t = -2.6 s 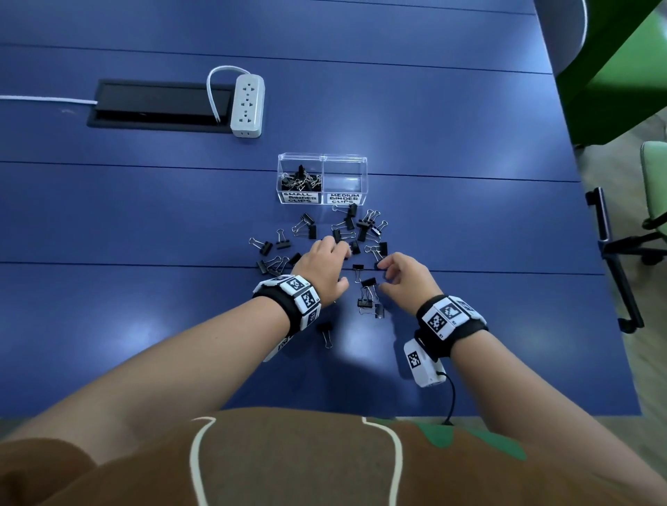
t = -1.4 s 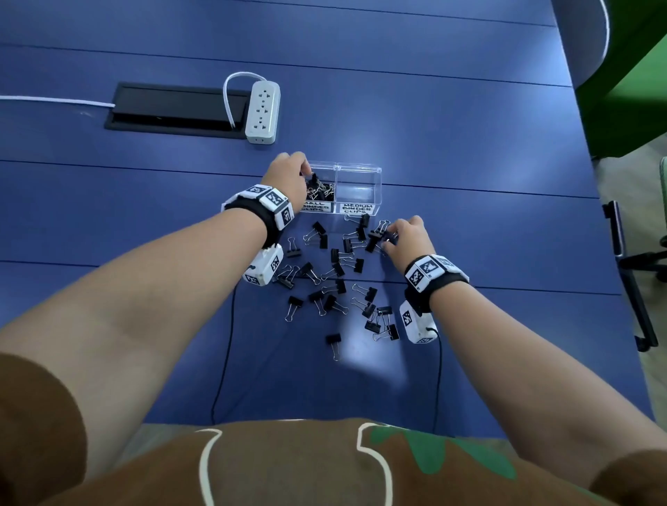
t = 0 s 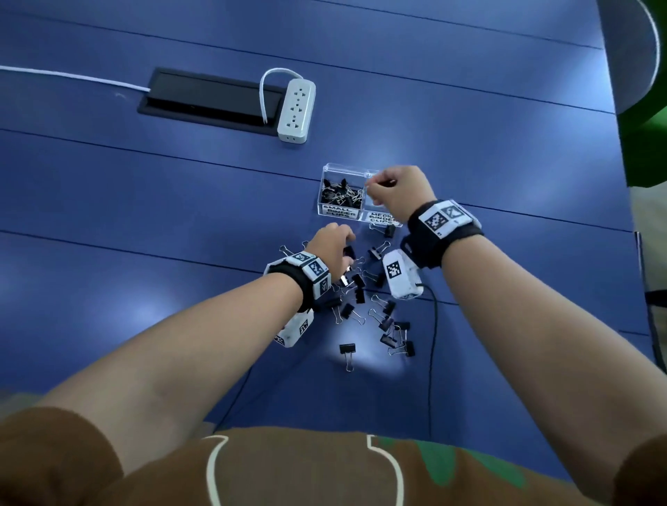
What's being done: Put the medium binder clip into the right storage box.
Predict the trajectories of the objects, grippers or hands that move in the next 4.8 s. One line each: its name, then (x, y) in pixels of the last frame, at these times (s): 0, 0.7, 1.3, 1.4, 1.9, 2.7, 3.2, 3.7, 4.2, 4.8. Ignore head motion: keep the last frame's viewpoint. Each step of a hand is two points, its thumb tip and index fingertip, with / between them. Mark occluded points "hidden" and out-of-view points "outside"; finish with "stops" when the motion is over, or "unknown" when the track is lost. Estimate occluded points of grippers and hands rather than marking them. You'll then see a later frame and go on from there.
black binder clip: (348, 352) (348, 352) (348, 352) (348, 352) (348, 352) (352, 353) (355, 335) (391, 191) (386, 198) (386, 198)
black binder clip: hidden hidden hidden hidden (405, 357) (407, 349) (403, 324) (433, 255) (405, 189) hidden
left hand: (352, 257)/(351, 238) (318, 271)/(322, 254) (298, 282)/(303, 259) (299, 282)/(303, 258) (347, 320)/(358, 302) (342, 353)/(368, 339) (351, 333)/(352, 324) (401, 201)/(395, 192) (373, 234)/(380, 228) (359, 306)/(360, 296)
right hand: (371, 186)/(368, 191) (364, 258)/(351, 259) (387, 317)/(389, 297) (387, 336)/(391, 310) (403, 314)/(397, 312) (410, 357)/(409, 334) (389, 334)/(405, 321) (421, 265)/(438, 258) (397, 201)/(401, 191) (395, 302)/(387, 299)

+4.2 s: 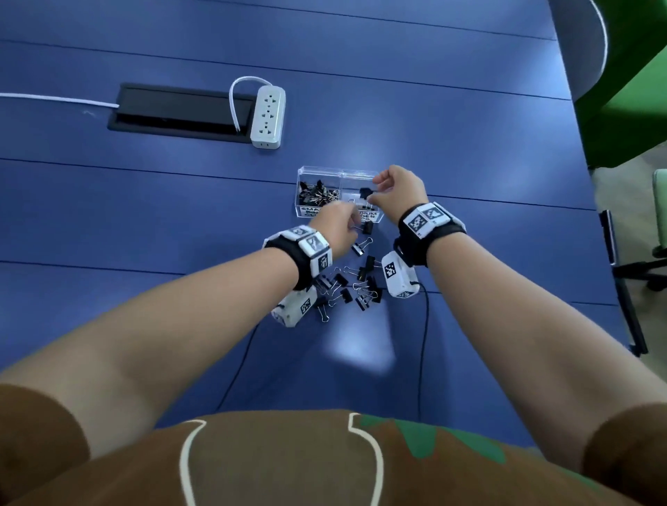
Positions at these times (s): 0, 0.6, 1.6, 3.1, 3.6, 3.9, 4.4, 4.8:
black binder clip: hidden (365, 299) (367, 275) hidden hidden hidden hidden hidden
black binder clip: hidden hidden hidden (371, 280) (373, 281) (377, 196) hidden hidden
black binder clip: (367, 227) (367, 227) (367, 227) (367, 227) (367, 227) (367, 227) (366, 231) (380, 255)
black binder clip: hidden hidden hidden hidden (322, 253) (322, 257) (336, 188) (363, 193)
left hand: (351, 231)/(357, 225) (343, 302)/(344, 293) (343, 294)/(340, 279) (315, 242)/(328, 249) (326, 262)/(323, 248) (323, 259)/(320, 253) (337, 193)/(339, 189) (362, 195)/(367, 189)
right hand: (371, 198)/(375, 187) (378, 296)/(370, 293) (371, 284)/(380, 279) (369, 284)/(369, 273) (367, 286)/(375, 278) (367, 200)/(377, 193) (376, 237)/(367, 226) (383, 257)/(386, 255)

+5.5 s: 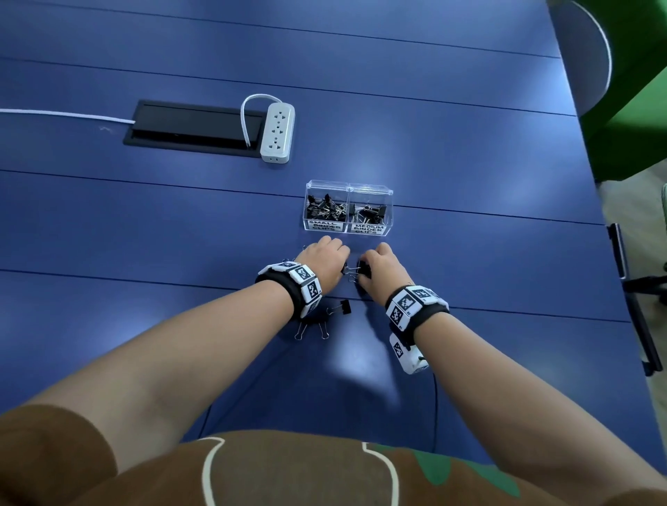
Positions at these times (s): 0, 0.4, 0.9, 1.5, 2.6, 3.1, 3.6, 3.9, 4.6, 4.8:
black binder clip: (363, 269) (370, 230) hidden hidden hidden hidden hidden hidden hidden hidden
black binder clip: (345, 307) (345, 307) (345, 307) (343, 307) (377, 212) hidden hidden hidden hidden hidden
black binder clip: hidden (320, 249) (324, 251) (324, 256) (342, 229) (358, 212) hidden hidden hidden hidden
black binder clip: (322, 321) (322, 321) (322, 321) (322, 321) (322, 321) (320, 322) (352, 298) (375, 220) hidden hidden
black binder clip: hidden hidden hidden hidden hidden hidden hidden hidden (342, 277) (353, 263)
left hand: (339, 268)/(342, 255) (322, 253)/(320, 238) (321, 260)/(322, 237) (315, 261)/(321, 251) (344, 239)/(348, 223) (358, 219)/(362, 205) (318, 280)/(325, 261) (321, 283)/(320, 271) (312, 276)/(316, 270) (316, 286)/(326, 276)
right hand: (362, 276)/(365, 266) (365, 238)/(371, 231) (369, 251)/(365, 247) (346, 314)/(344, 303) (384, 218)/(379, 213) (322, 328)/(317, 312) (353, 302)/(350, 296) (378, 224)/(371, 221) (339, 282)/(338, 276) (353, 271)/(351, 267)

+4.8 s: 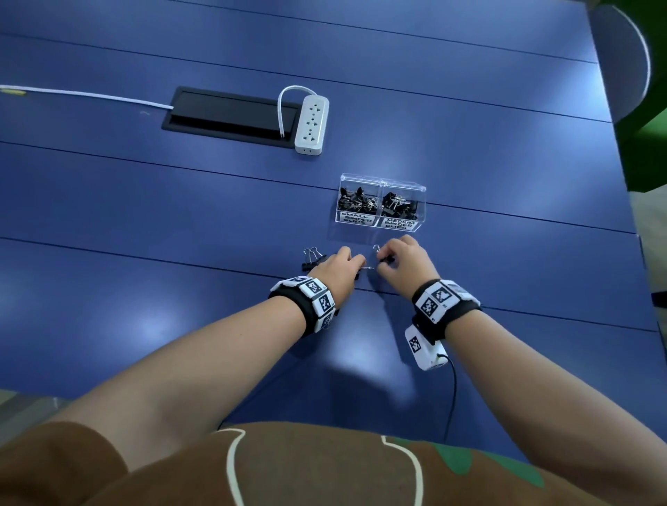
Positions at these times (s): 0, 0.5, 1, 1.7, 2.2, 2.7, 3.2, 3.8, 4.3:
black binder clip: hidden hidden (333, 278) (333, 278) (333, 278) (333, 288) (401, 232) hidden hidden
black binder clip: hidden hidden hidden hidden hidden (313, 292) (321, 276) (390, 196) (383, 208)
black binder clip: hidden hidden hidden hidden hidden hidden (356, 275) (357, 275) (385, 290)
left hand: (345, 277)/(355, 267) (353, 273)/(356, 273) (311, 270)/(326, 262) (313, 276)/(312, 269) (310, 278)/(314, 273) (319, 300)/(311, 287) (320, 280)/(323, 275) (385, 199)/(392, 196) (379, 214)/(389, 212)
right hand: (383, 264)/(381, 259) (401, 235)/(395, 230) (357, 276)/(356, 271) (358, 272)/(357, 265) (363, 228)/(358, 219) (343, 281)/(343, 277) (406, 221)/(400, 222) (366, 281)/(354, 263) (385, 297)/(386, 292)

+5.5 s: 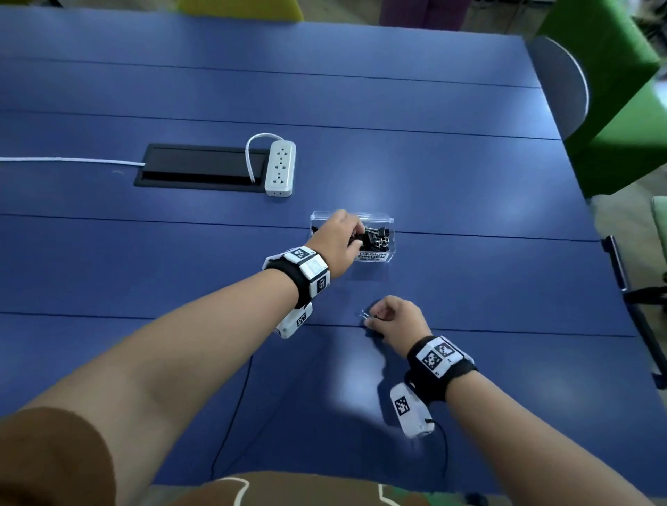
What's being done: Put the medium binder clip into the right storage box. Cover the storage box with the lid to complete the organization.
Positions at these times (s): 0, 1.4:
left hand: (357, 241)/(359, 234) (307, 193)/(314, 201)
right hand: (365, 324)/(373, 319) (399, 202)/(386, 214)

